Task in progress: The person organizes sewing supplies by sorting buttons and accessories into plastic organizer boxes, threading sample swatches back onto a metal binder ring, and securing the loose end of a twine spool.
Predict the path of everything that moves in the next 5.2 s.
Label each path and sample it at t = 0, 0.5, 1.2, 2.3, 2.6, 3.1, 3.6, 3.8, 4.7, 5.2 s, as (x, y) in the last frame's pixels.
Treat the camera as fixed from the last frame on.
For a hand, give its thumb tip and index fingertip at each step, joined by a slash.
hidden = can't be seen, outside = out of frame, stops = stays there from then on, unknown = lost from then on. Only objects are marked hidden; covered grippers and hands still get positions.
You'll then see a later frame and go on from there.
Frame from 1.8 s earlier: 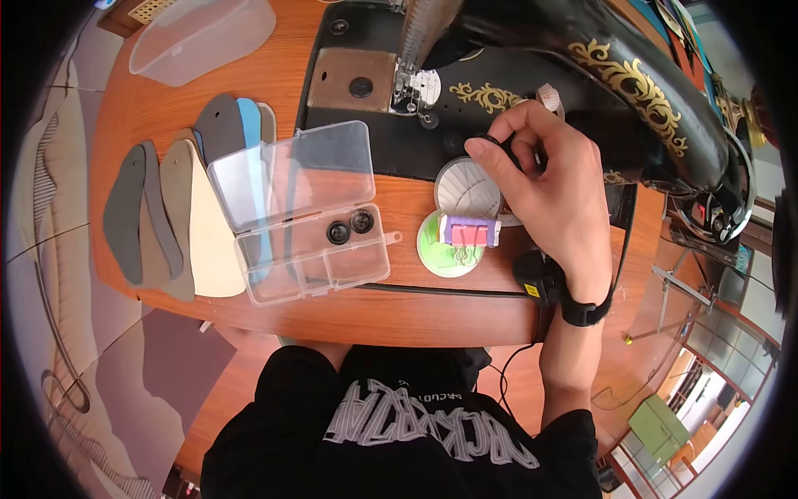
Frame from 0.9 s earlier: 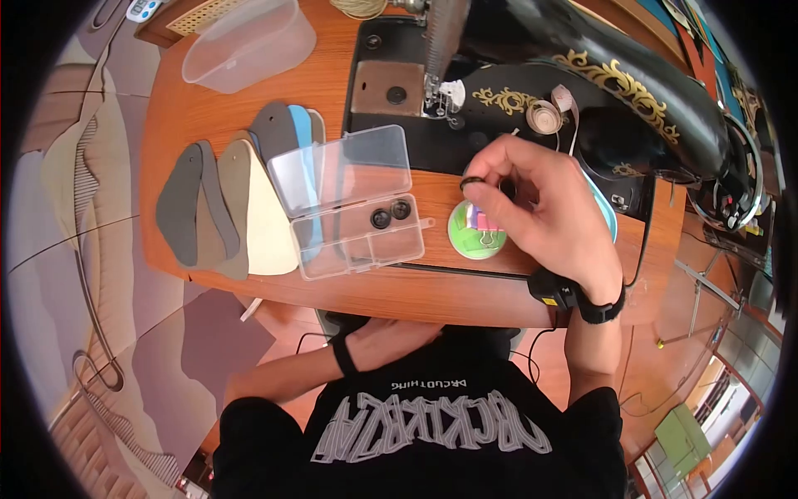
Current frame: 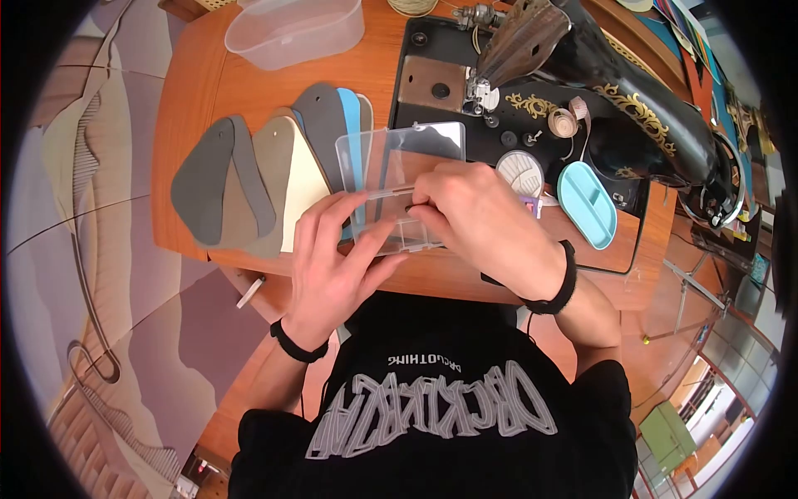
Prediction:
clear rectangular compartment box: (399, 210) (412, 206) (411, 207) (416, 205) (416, 205) (416, 205) (414, 196) (414, 195) (416, 203) (415, 203)
glossy black button: (411, 208) (420, 200) (420, 201) (423, 202) (423, 202) (423, 202) (421, 188) stops
black button with metal rim: (504, 183) (500, 174) hidden hidden hidden (500, 174) (483, 181) (465, 198) (414, 205) (388, 210)
round black button: (419, 39) (419, 39) (419, 39) hidden hidden (400, 206) (404, 193) (407, 191) (410, 198) (410, 198)
left hand: (391, 254)/(386, 218) (404, 260)/(398, 210) (426, 265)/(415, 204) (412, 43)/(403, 37) (417, 49)/(414, 40) (384, 210)/(384, 203) (389, 205)/(377, 204) (418, 228)/(414, 213) (372, 209)/(381, 199) (365, 222)/(373, 207)
right hand: (425, 211)/(436, 204) (483, 177)/(472, 166) (479, 231)/(466, 214) (504, 175)/(508, 168) (503, 174)/(508, 169) (507, 182)/(491, 161) (488, 186)/(481, 167) (471, 202)/(468, 182) (460, 208)/(455, 194) (460, 210)/(457, 198)

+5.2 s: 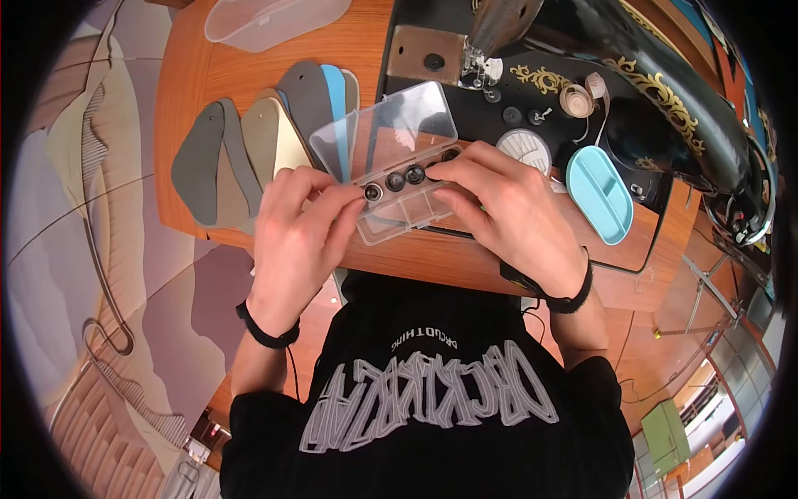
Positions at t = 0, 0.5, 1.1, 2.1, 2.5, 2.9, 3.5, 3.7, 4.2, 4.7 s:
clear rectangular compartment box: (404, 185) (402, 185) (408, 186) (402, 197) (403, 194) (411, 201) stops
glossy black button: (415, 173) (415, 176) (416, 178) (414, 193) stops
black button with metal rim: (373, 192) (375, 191) hidden (396, 223) (397, 225) (401, 219) (395, 215) (389, 214) (385, 205) (381, 206)
round black button: (395, 181) (394, 184) (396, 187) (387, 200) (387, 200) (394, 198) stops
matte black button: (434, 62) (434, 62) (434, 62) hidden hidden (480, 125) (506, 158) (500, 182) hidden hidden
left hand: (349, 204)/(356, 190) (351, 215)/(362, 195) (352, 215)/(364, 198) (375, 229)/(379, 224) (375, 229)/(379, 223) (379, 229)/(384, 218) (377, 220)/(380, 213) (373, 221)/(375, 213) (375, 209)/(374, 201) (371, 208)/(371, 200)
right hand: (449, 195)/(446, 181) (448, 197)/(444, 181) (472, 175)/(466, 155) (465, 89)/(457, 84) (464, 90)/(454, 81) (486, 137)/(475, 110) (509, 168)/(503, 147) (507, 189)/(499, 167) (557, 145)/(569, 128) (519, 112)/(526, 95)

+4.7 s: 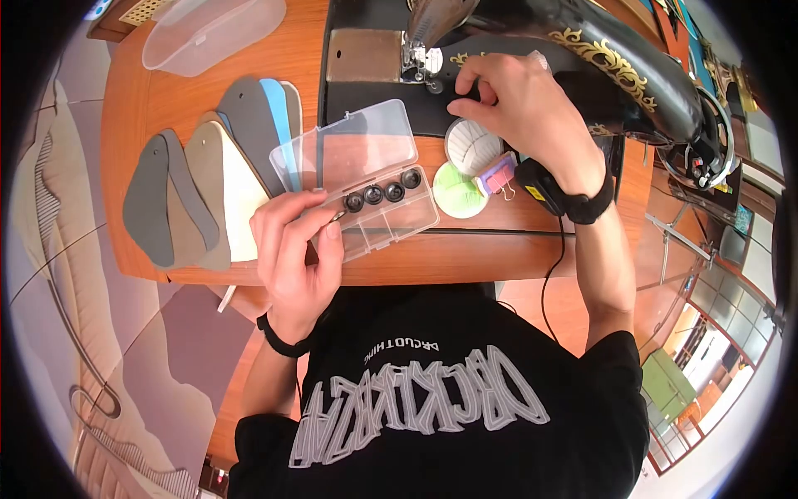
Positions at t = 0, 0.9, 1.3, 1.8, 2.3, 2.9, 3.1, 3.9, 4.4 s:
clear rectangular compartment box: (369, 202) (377, 203) (377, 204) (353, 208) (351, 208) (350, 208) (353, 205) (361, 210) (363, 209)
black button with metal rim: (338, 216) (348, 211) (324, 219) (310, 215) (317, 222) (326, 230) (321, 223) (319, 224) (325, 230)
matte black button: hidden hidden hidden (347, 206) (322, 215) (333, 212) (335, 210) (337, 216) (340, 215)
left hand: (328, 220)/(327, 212) (335, 216)/(337, 208) (320, 223)/(316, 211) (310, 219)/(299, 210) unknown
right hand: (464, 100)/(469, 82) (555, 167)/(555, 145) (505, 195)/(502, 170) (377, 203)/(362, 191) (350, 209)/(339, 202) (377, 243)/(355, 212) (382, 244)/(359, 213) (444, 229)/(422, 196) (437, 224)/(423, 191)

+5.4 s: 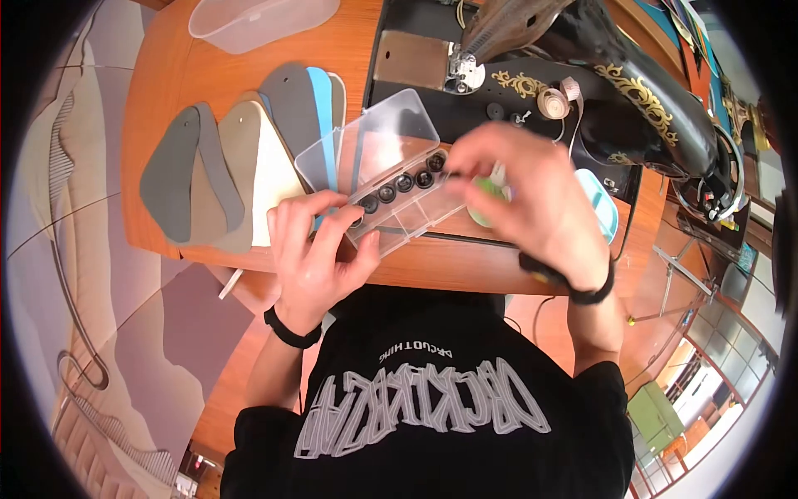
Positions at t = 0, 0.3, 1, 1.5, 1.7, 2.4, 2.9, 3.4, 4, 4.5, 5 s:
black button with metal rim: (355, 221) (356, 220) (356, 220) (354, 220) (354, 214) (358, 220) (359, 212) (357, 208) (358, 200) stops
round black button: (387, 193) (387, 192) (387, 193) (386, 192) (387, 193) (389, 191) (390, 185) stops
matte black button: (369, 203) (370, 202) (369, 203) (368, 203) (369, 203) (371, 203) (373, 197) (372, 195) stops
dark shank button: (454, 176) (390, 234) (390, 233) (391, 234) (387, 234) (375, 237) (377, 230) (373, 229) (374, 224) (372, 224) (368, 224)
dark button with metal stem: (519, 119) (519, 119) (522, 120) (452, 199) (378, 239) (397, 233) (399, 226) (396, 225) stops
flat dark gray button: (495, 111) (495, 111) (495, 111) (495, 111) (495, 111) (495, 111) (499, 109) (497, 146) (448, 195) (450, 190) (452, 187)
left hand: (365, 231)/(354, 213) (354, 229)/(352, 211) (353, 228)/(353, 213) (357, 244)/(350, 216) (367, 258)/(353, 219) (376, 260)/(359, 217) (377, 247)/(361, 212) (372, 246)/(361, 212) (374, 244)/(371, 210) (375, 245)/(374, 206) (369, 245)/(365, 210)
right hand: (459, 185)/(463, 162) (403, 242)/(403, 229) (528, 126)/(524, 108) (465, 207)/(464, 188) (399, 252)/(400, 236) (503, 179)/(506, 161) (504, 112)/(506, 95) (507, 153)/(512, 138) (465, 196)/(464, 185) (474, 195)/(478, 190) (517, 190)/(524, 167)

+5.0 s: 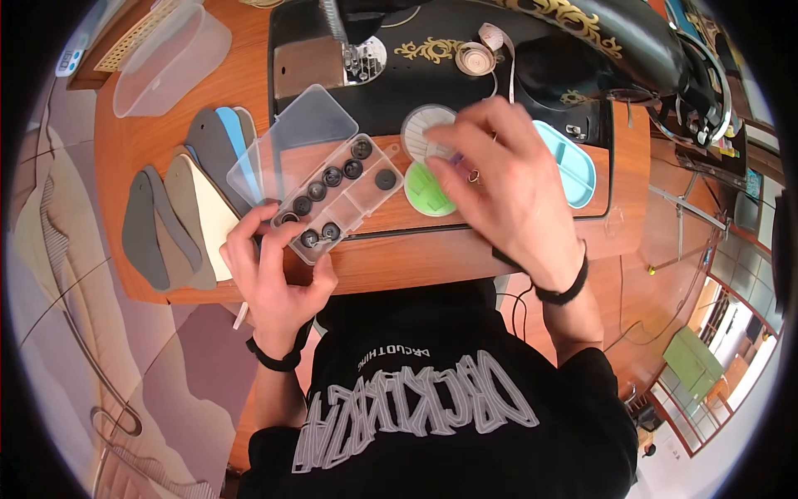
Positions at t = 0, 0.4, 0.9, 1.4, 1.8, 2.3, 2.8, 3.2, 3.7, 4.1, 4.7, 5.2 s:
clear rectangular compartment box: (327, 195) (327, 194) (325, 193) (328, 191) (323, 192) (319, 192) (324, 193) (328, 191) (335, 193) (337, 193) (227, 189) (111, 129)
left hand: (313, 258)/(297, 227) (315, 255)/(298, 227) (313, 256)/(297, 227) (319, 255)/(298, 222) (318, 255)/(296, 223) (315, 257)/(297, 225) (311, 239)/(261, 210) (283, 202)/(205, 168) (323, 241)/(298, 218) (331, 234)/(318, 215) (216, 250)/(190, 209) (113, 158)/(98, 138)
right hand: (438, 167)/(436, 140) (429, 46)/(432, 27) (405, 32)/(410, 27) (421, 50)/(435, 48) (350, 207)/(340, 195) (368, 216)/(361, 202) (411, 213)/(390, 199) (412, 214)/(401, 202) (415, 197)/(430, 179) (403, 202)/(406, 181) (410, 187)/(416, 155) (419, 168)/(424, 141)

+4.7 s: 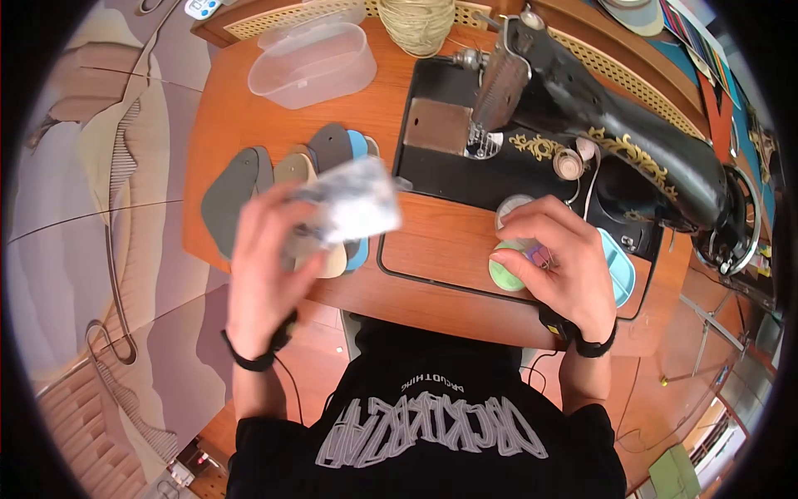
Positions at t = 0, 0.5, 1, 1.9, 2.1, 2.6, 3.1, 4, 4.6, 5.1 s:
clear rectangular compartment box: (347, 206) (233, 96) (257, 59) (282, 43) stops
clear oval lidded container: (313, 67) (313, 67) (313, 67) (314, 69) (320, 76) (309, 101) (404, 208) (428, 224) stops
round white needle case: (515, 213) (515, 213) (515, 213) (515, 213) (515, 213) (515, 213) (521, 222) (463, 230) (454, 218) (452, 219)
round green needle case: (510, 266) (510, 266) (510, 266) (510, 266) (510, 266) (510, 266) (510, 266) (510, 266) (510, 266) (515, 284)
left hand: (315, 250)/(312, 209) (226, 122)/(217, 97) (269, 72)/(268, 48) (295, 97)/(282, 73) (291, 106)/(275, 93) (279, 142)/(266, 139) (393, 258)/(373, 256) (417, 263)/(391, 261) stops
right hand: (497, 261)/(510, 238) (507, 247)/(516, 227) (508, 241)/(518, 224) (510, 246)/(520, 233) (513, 244)/(523, 233) (547, 221)/(553, 208) (519, 252)/(542, 197) (467, 264)/(462, 223) (524, 283)/(530, 241) (513, 294)/(521, 272)

